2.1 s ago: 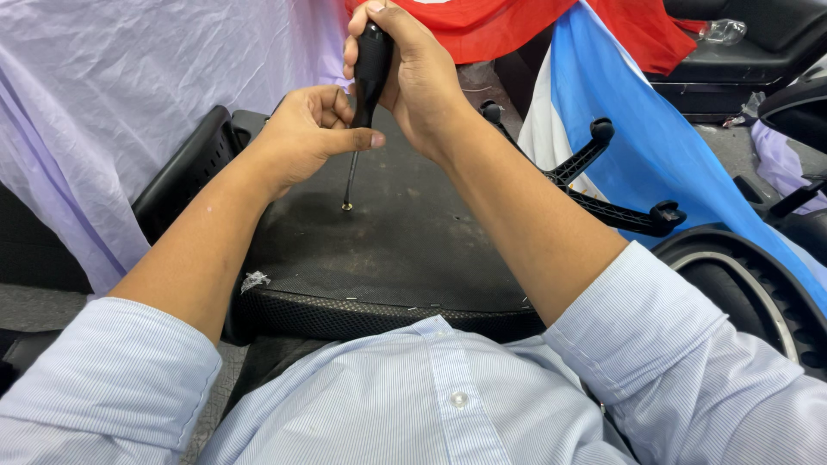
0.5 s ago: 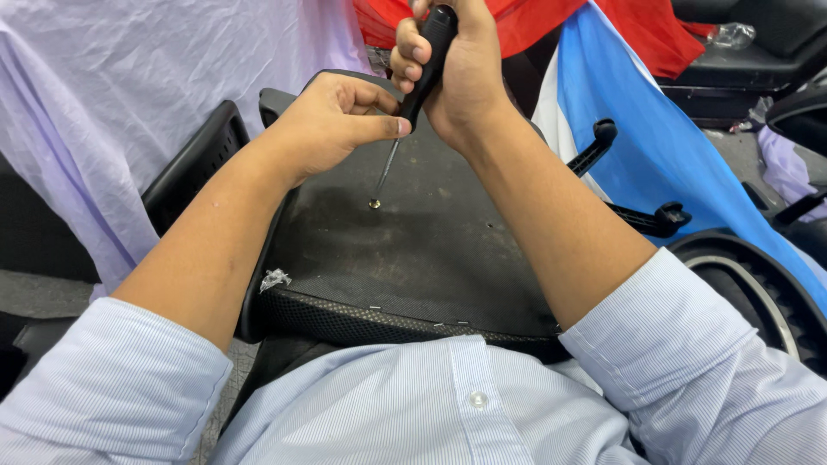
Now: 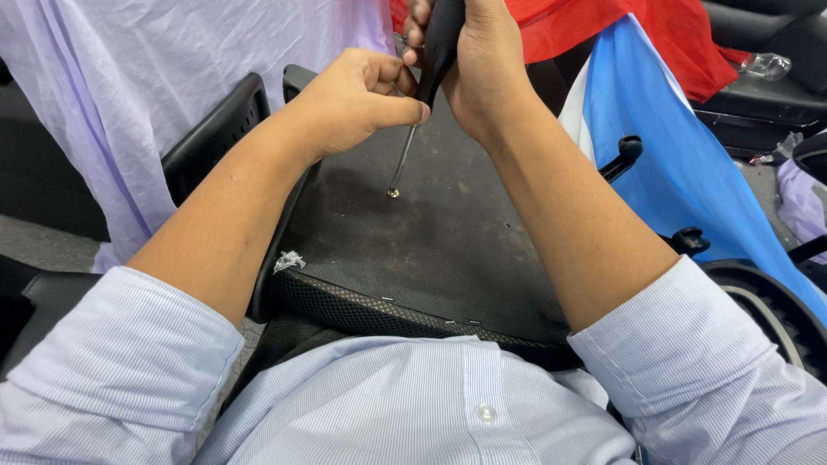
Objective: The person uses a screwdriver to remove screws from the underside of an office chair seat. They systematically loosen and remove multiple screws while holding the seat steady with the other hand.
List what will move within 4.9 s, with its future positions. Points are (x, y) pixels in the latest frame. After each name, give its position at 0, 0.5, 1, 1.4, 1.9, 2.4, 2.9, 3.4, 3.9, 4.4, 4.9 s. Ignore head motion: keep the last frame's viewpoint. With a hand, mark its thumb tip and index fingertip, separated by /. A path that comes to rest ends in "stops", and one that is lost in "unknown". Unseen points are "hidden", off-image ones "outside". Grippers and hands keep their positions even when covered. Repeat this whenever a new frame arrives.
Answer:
black-handled screwdriver: (428, 90) (428, 86) (428, 89) (423, 83) (436, 95) (426, 95) (420, 91) (410, 89) (431, 87) (436, 94) (427, 87)
left hand: (427, 114)/(412, 113) (438, 111)/(434, 100) (428, 112)/(436, 107) (436, 120)/(421, 106) (429, 120)/(430, 113) (435, 124)/(421, 104) (435, 118)/(425, 121) (436, 119)/(427, 105) (430, 117)/(423, 115) (400, 174)/(389, 154) (390, 187)/(379, 181)
right hand: outside/(433, 10) outside outside outside outside/(454, 6) outside/(439, 13) outside/(422, 29) outside outside/(449, 1) outside/(450, 20) outside/(428, 13)

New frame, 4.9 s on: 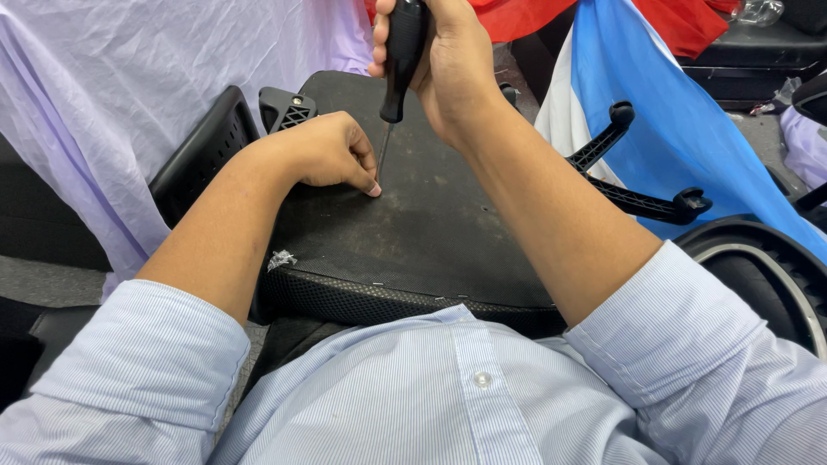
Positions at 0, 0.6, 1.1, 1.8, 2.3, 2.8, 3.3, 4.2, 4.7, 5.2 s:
black-handled screwdriver: (397, 90) (376, 87) (383, 88) (395, 90) (386, 92) (397, 94) (383, 92) (371, 93) (385, 97) (385, 96)
left hand: (373, 195)/(362, 190) (370, 193)/(357, 187) (368, 197)/(366, 186) (376, 198)/(360, 188) (375, 196)/(359, 190) (366, 192)/(366, 183) (351, 151)/(354, 149) (363, 173)/(361, 170) (368, 177)/(366, 175) (375, 180)/(364, 179)
right hand: outside/(388, 15) outside/(367, 13) outside/(374, 14) outside/(385, 11) outside/(373, 20) outside/(396, 24) outside/(386, 20) outside/(352, 29) outside/(383, 10) outside/(367, 25)

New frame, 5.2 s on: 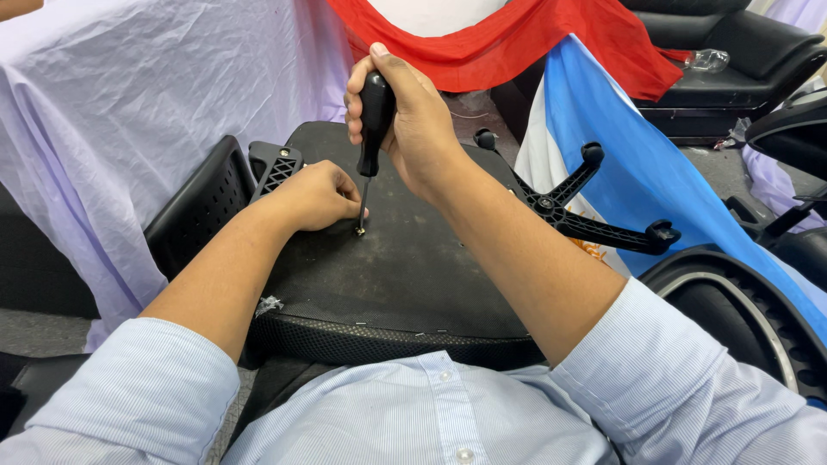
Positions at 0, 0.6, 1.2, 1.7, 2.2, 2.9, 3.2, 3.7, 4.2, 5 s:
left hand: (364, 217)/(353, 215) (360, 217)/(342, 221) (360, 221)/(341, 225) (361, 221)/(348, 221) (363, 220)/(343, 224) (350, 234)/(349, 235) (353, 239)/(342, 233) (357, 240)/(358, 234) (342, 182)/(345, 189) (350, 199)/(358, 199)
right hand: (378, 42)/(354, 88) (369, 60)/(352, 78) (379, 62)/(364, 80) (388, 52)/(363, 82) (369, 60)/(349, 87) (398, 56)/(377, 75) (397, 55)/(372, 76) (397, 50)/(367, 83) (388, 53)/(360, 78) (373, 51)/(358, 79)

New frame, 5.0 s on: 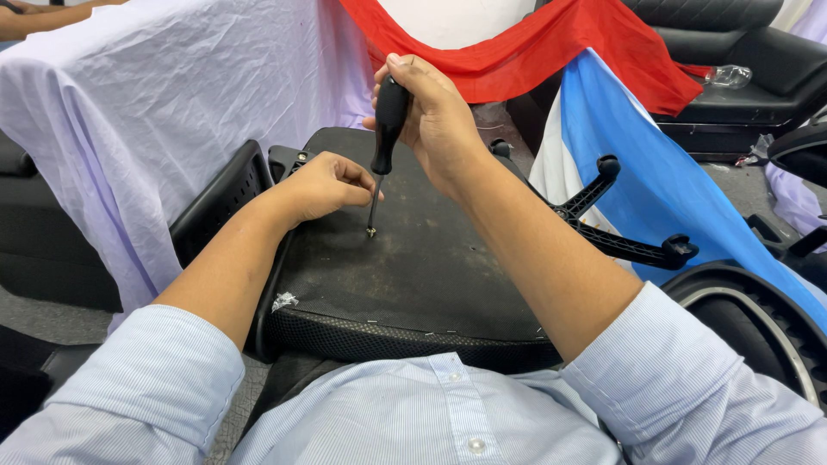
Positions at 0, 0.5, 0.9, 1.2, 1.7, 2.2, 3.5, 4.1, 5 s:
left hand: (369, 199)/(377, 199) (377, 163)/(380, 167) (397, 177)/(387, 167) (403, 177)/(377, 163) (402, 161)/(371, 158) (403, 164)/(391, 156) (404, 167)/(383, 159) (402, 163)/(392, 158) (407, 170)/(383, 160)
right hand: (398, 54)/(382, 80) (405, 54)/(391, 78) (398, 51)/(374, 84) (372, 61)/(358, 89) (387, 48)/(363, 68) (370, 73)/(360, 67) (367, 79)/(383, 80) (399, 64)/(393, 57) (380, 48)/(359, 50)

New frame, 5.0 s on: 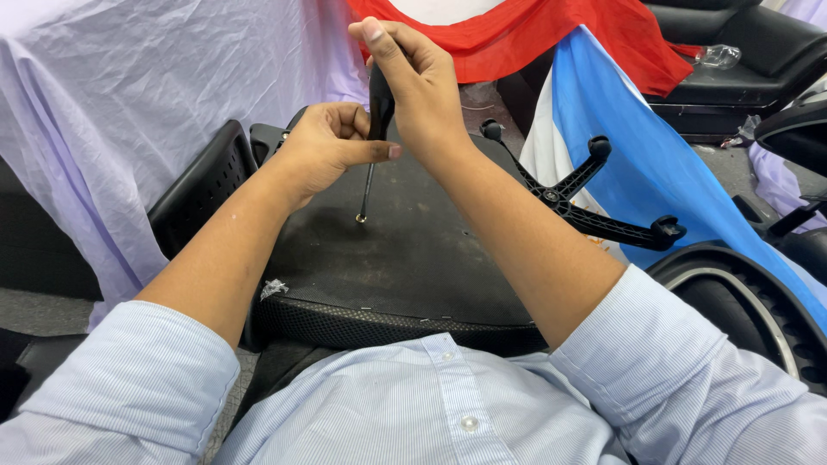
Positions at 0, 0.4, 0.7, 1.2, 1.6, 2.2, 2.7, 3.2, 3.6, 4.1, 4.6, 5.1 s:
left hand: (399, 153)/(374, 143) (379, 204)/(360, 182) (365, 223)/(347, 215) (362, 221)/(362, 215) (363, 220)/(358, 216) (361, 220)/(356, 217) (365, 221)/(356, 217) (360, 226)/(358, 210) (352, 219)/(361, 214) (367, 216)/(344, 214) (371, 225)/(354, 217) (363, 224)/(358, 220)
right hand: (369, 23)/(347, 26) (383, 27)/(377, 56) (393, 24)/(360, 53) (399, 27)/(391, 50) (406, 24)/(368, 45) (391, 26)/(391, 41) (401, 29)/(396, 46) (408, 32)/(384, 47) (412, 29)/(387, 47) (397, 24)/(368, 45) (406, 22)/(368, 45) (410, 28)/(392, 60)

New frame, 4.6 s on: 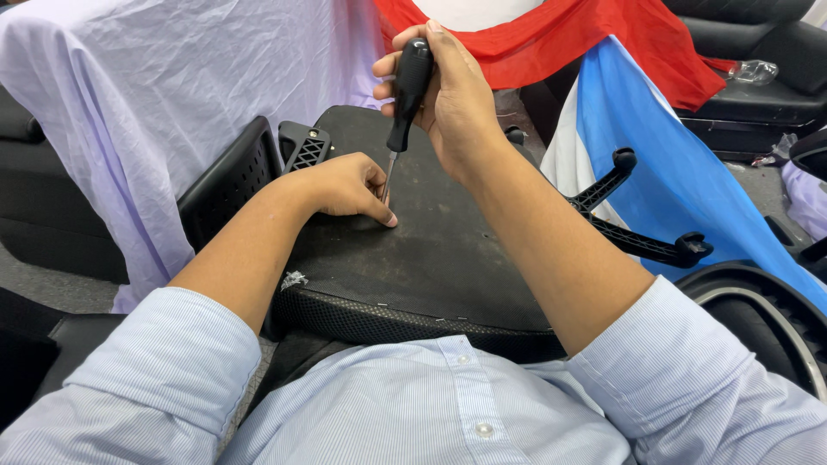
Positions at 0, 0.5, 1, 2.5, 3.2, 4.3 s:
black-handled screwdriver: (402, 125) (409, 131) (399, 129) (422, 124) (501, 131) (567, 96)
left hand: (390, 225)/(374, 216) (383, 224)/(378, 220) (379, 224)/(377, 220) (387, 227)/(380, 223) (391, 200)/(396, 208) (502, 184)/(502, 193)
right hand: (437, 23)/(398, 45) (441, 29)/(421, 61) (431, 32)/(385, 49) (476, 33)/(438, 56) (563, 69)/(531, 85) (610, 38)/(610, 42)

